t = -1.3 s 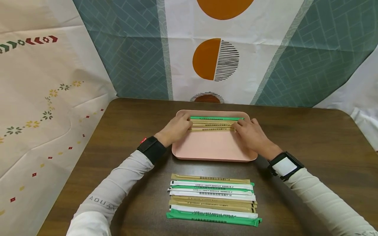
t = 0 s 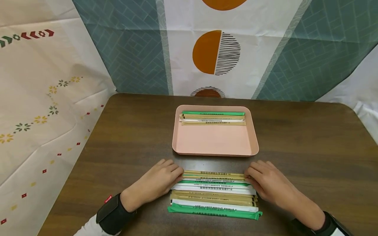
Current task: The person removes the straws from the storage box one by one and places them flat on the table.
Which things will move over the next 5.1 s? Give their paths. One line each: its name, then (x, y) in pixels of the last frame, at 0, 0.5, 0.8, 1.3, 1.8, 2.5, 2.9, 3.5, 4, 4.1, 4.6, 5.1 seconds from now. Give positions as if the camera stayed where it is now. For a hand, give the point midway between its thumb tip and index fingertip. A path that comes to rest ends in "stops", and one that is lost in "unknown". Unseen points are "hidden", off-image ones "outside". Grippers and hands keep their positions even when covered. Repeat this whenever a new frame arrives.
tan paper-wrapped straw: (214, 123) (214, 123) (214, 123) (214, 123) (214, 123) (214, 125) (214, 132) (216, 146) (214, 179) (214, 182) stops
left hand: (180, 178) (181, 179) (181, 179) (183, 169) (190, 133) (191, 125) (190, 129) (190, 145) (183, 180) (183, 183) (182, 179) (187, 144)
right hand: (244, 181) (243, 184) (241, 182) (243, 175) (241, 138) (236, 129) (236, 132) (245, 150) (241, 183) (240, 186) (240, 185) (243, 151)

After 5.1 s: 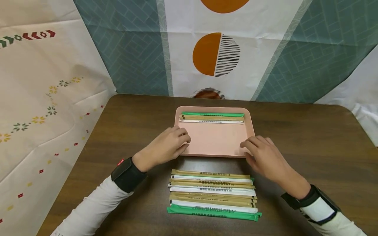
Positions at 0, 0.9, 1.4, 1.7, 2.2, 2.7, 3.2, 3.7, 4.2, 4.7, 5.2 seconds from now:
white paper-wrapped straw: (212, 122) (212, 124) (213, 132) (213, 138) (212, 177) (211, 187) (211, 191) stops
left hand: (187, 145) (188, 125) (185, 130) (184, 139) (174, 179) (176, 189) (179, 174) (189, 128) (192, 124) (189, 122) (189, 123)
right hand: (243, 152) (234, 128) (236, 134) (242, 144) (242, 182) (239, 191) (242, 177) (236, 128) (232, 125) stops

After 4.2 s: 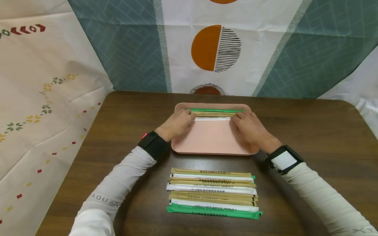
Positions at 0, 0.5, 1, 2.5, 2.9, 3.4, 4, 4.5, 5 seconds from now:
white paper-wrapped straw: (213, 119) (212, 118) (212, 122) (212, 187) (212, 188) (210, 188) (213, 193) stops
tan paper-wrapped straw: hidden hidden (212, 118) (212, 118) (212, 118) (212, 118) (212, 118) (213, 119) (213, 130)
left hand: (191, 121) (189, 120) (188, 120) (177, 185) (177, 191) (176, 191) (183, 139) (190, 121) (189, 127)
right hand: (232, 122) (232, 122) (232, 123) (240, 192) (239, 195) (236, 194) (245, 153) (236, 129) (236, 132)

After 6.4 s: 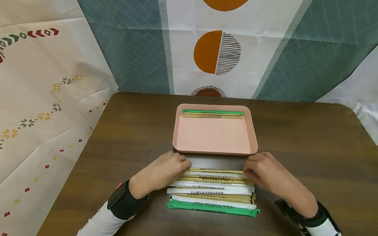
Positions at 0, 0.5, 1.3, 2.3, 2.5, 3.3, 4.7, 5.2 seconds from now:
tan paper-wrapped straw: (216, 170) (215, 179) (213, 183) (213, 183) (213, 183) (213, 183) hidden hidden
tan paper-wrapped straw: (213, 117) (213, 117) (213, 117) (213, 117) (214, 119) (215, 129) (213, 184) (212, 186)
green paper-wrapped straw: (213, 112) (213, 112) (213, 112) (213, 112) (213, 112) (216, 119) stops
left hand: (184, 171) (184, 180) (185, 175) (192, 121) (193, 118) (190, 127) (185, 182) (186, 166)
right hand: (243, 176) (241, 187) (241, 183) (236, 122) (235, 120) (238, 129) (238, 190) (238, 177)

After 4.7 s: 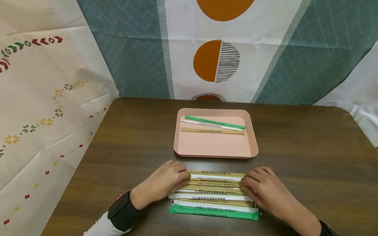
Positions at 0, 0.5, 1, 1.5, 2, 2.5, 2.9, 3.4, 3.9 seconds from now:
tan paper-wrapped straw: (213, 131) (213, 131) (213, 131) (213, 131) (214, 136) (215, 140) (217, 147) (216, 173) (215, 183)
left hand: (188, 183) (189, 167) (189, 136) (189, 132) (191, 131) (187, 138) (187, 146) (184, 170) (185, 187)
right hand: (240, 189) (239, 177) (236, 142) (233, 136) (234, 141) (238, 145) (243, 151) (243, 177) (238, 189)

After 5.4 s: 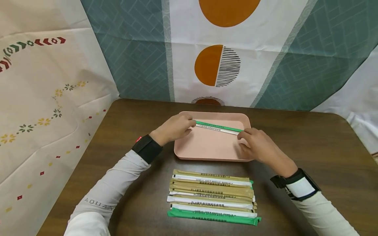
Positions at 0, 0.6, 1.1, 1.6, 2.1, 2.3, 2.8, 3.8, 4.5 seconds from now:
white paper-wrapped straw: (214, 128) (214, 137) (215, 144) (218, 155) (216, 180) (214, 180) stops
left hand: (190, 130) (192, 130) (187, 138) (186, 153) (183, 178) (181, 182) (179, 182) (188, 129) (188, 124)
right hand: (238, 144) (234, 143) (241, 149) (247, 157) (247, 178) (244, 183) (244, 184) (246, 140) (239, 132)

